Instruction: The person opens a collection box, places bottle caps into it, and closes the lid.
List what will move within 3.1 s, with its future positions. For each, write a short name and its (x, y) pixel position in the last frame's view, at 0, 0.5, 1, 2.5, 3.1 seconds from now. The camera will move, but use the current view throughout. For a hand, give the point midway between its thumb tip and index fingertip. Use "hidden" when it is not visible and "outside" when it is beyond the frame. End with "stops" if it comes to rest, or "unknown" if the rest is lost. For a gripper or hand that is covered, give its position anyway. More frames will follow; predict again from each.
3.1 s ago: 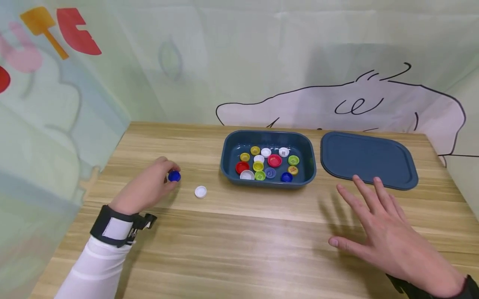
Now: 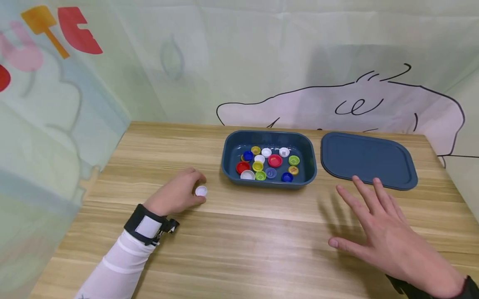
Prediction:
white bottle cap: (201, 191) (197, 186) (216, 156) (284, 167) (284, 168)
left hand: (210, 190) (206, 187) (225, 159) (291, 156) (263, 150)

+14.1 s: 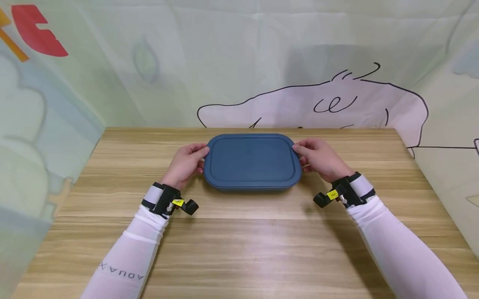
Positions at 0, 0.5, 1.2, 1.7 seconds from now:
left hand: (214, 147) (214, 151) (213, 169) (214, 169)
right hand: (298, 149) (299, 152) (303, 169) (303, 170)

